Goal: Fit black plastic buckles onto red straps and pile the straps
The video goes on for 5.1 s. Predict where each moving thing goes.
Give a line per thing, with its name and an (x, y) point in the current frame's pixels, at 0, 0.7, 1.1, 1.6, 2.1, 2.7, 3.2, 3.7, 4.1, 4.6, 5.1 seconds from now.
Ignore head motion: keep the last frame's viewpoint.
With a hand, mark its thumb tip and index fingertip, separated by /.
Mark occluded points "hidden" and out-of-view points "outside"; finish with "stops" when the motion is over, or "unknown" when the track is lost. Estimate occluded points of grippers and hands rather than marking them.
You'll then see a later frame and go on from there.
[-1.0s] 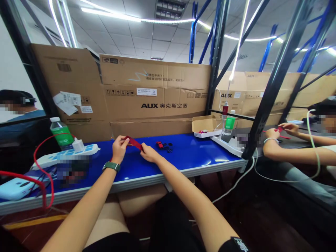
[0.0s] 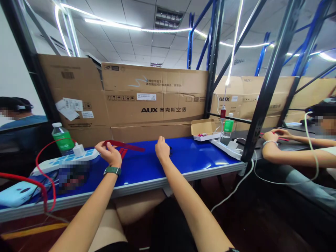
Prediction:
red strap: (124, 146) (136, 163) (128, 160) (117, 160) stops
red strap: (159, 149) (159, 149) (154, 150) (147, 152) (145, 151) (144, 151) (145, 148) (148, 151) (138, 153) (137, 151) (131, 149)
left hand: (110, 144)/(107, 143) (136, 150)/(134, 148) (133, 155)/(136, 154) (144, 156)/(150, 147) (143, 155)/(147, 150) (142, 153)/(145, 149) (142, 152)/(142, 147) (142, 151)/(141, 146) (141, 152)/(141, 153) (134, 147)/(133, 149) (113, 146)/(113, 146)
right hand: (159, 144)/(159, 140) (168, 144)/(167, 143) (158, 150)/(158, 145) (151, 148)/(148, 145) (149, 151)/(148, 150) (146, 151)/(147, 151) (150, 145)/(150, 149) (159, 146)/(159, 139) (138, 159)/(141, 152) (139, 156)/(142, 152) (146, 154)/(148, 149)

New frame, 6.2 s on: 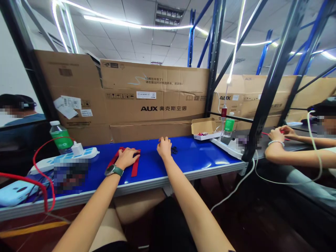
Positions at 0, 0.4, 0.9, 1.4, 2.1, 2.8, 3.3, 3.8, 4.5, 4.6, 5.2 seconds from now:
red strap: (135, 165) (130, 152) (126, 154) (127, 150) (148, 154) (138, 159) (154, 154) (163, 156) (154, 152) (154, 152) (156, 154)
black plastic buckle: hidden hidden (146, 153) hidden hidden (137, 148) (132, 147) (131, 146) (138, 149) (138, 149) (141, 151)
left hand: (139, 155)/(139, 154) (131, 150)/(133, 150) (144, 155)/(147, 153) (141, 153)/(142, 153) (145, 159)/(149, 156) (139, 149)/(141, 148) (134, 148)/(136, 145) (131, 145)/(132, 143) (139, 148)/(138, 147) (139, 148)/(139, 147) (142, 152)/(141, 150)
right hand: (161, 144)/(160, 142) (155, 144)/(154, 142) (143, 157)/(143, 151) (148, 153)/(146, 151) (157, 146)/(156, 146) (143, 153)/(141, 152) (138, 161)/(135, 160) (147, 148)/(144, 146) (141, 153)/(139, 144) (141, 153)/(140, 145) (143, 152)/(144, 151)

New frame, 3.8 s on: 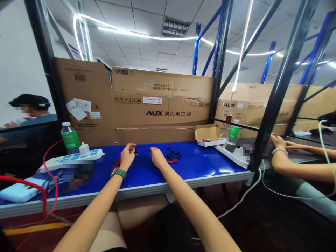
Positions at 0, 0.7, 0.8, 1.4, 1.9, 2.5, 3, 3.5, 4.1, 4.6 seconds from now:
red strap: (167, 161) (158, 157) (158, 157) (161, 159) (148, 155) (148, 153) (145, 150) (146, 150) (143, 151) (146, 153)
black plastic buckle: (136, 150) (143, 153) (143, 153) (145, 155) (145, 153) (147, 153) (148, 150) (148, 150) (147, 152) (145, 153)
left hand: (136, 149)/(137, 146) (144, 152)/(143, 151) (144, 152)/(143, 151) (147, 156)/(146, 154) (146, 154)/(144, 152) (148, 156)/(147, 152) (142, 152)/(143, 148) (141, 151)/(139, 149) (139, 151)/(138, 149) (147, 156)/(148, 151)
right hand: (152, 152)/(149, 150) (145, 156)/(144, 148) (145, 157)/(145, 149) (147, 156)/(148, 155) (149, 153)/(146, 153) (146, 154)/(151, 152) (147, 155)/(145, 148) (146, 154)/(148, 144) (150, 151)/(150, 151) (150, 151)/(150, 152)

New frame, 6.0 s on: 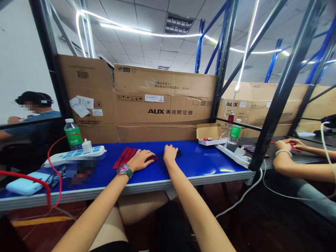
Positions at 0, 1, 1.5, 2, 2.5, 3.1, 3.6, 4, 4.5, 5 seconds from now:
red strap: (152, 158) (146, 153) (146, 152) (146, 152) (148, 154) (148, 152) (147, 153) (154, 153) (148, 151) (148, 151)
black plastic buckle: hidden (153, 146) (152, 148) (150, 151) (151, 153) (149, 152) (147, 153) (146, 156) (144, 149) (147, 148)
left hand: (154, 160)/(156, 157) (150, 153)/(150, 155) (148, 151)/(147, 153) (148, 153)/(149, 154) (149, 155)/(149, 157) (149, 152)/(148, 152) (151, 157)/(149, 154) (150, 159)/(149, 153) (146, 149)/(146, 147) (145, 148)/(147, 148)
right hand: (169, 148)/(166, 149) (154, 145)/(155, 145) (152, 147)/(153, 147) (150, 154)/(152, 150) (150, 153)/(151, 152) (150, 152)/(148, 152) (151, 153)/(151, 154) (162, 145)/(162, 145) (152, 150)/(151, 149) (151, 149)/(148, 148)

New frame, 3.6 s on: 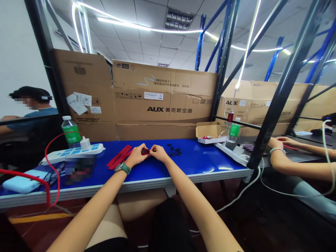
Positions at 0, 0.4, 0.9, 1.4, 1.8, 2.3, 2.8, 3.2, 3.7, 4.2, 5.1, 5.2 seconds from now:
red strap: (146, 151) (153, 151) (148, 149) (147, 149) (146, 149) (147, 148) (147, 149) (145, 148) (144, 146) (144, 148) (146, 144) (145, 145)
black plastic buckle: (146, 151) (145, 154) (144, 147) (146, 146) (145, 147) (147, 146) (147, 147) (147, 146) stops
left hand: (151, 155)/(148, 152) (149, 157)/(148, 151) (146, 147)/(146, 145) (145, 146)/(146, 146) (144, 146)/(145, 147) (146, 147)/(148, 146) (147, 148)/(150, 147) (146, 147)/(147, 144) (147, 149)/(146, 144) (149, 151)/(148, 145) (149, 149)/(147, 144) (149, 148)/(147, 145)
right hand: (150, 151)/(151, 152) (162, 143)/(162, 143) (152, 148)/(150, 147) (151, 147)/(147, 146) (148, 148)/(147, 150) (149, 149)/(149, 151) (149, 148)/(150, 151) (148, 147)/(148, 149) (147, 149)/(151, 147) (151, 146)/(152, 148) (149, 145)/(150, 143) (149, 145)/(149, 144)

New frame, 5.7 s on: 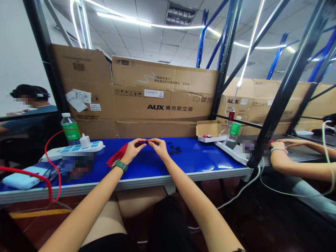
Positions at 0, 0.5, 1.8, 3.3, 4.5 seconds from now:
red strap: (144, 142) (144, 144) (141, 143) (146, 144) (147, 150)
black plastic buckle: (147, 141) (147, 143) (146, 142) (150, 144) (148, 149)
right hand: (149, 143)/(148, 142) (148, 144)/(148, 143) (146, 146)/(148, 143) (148, 147)/(149, 140) (141, 153)/(146, 153)

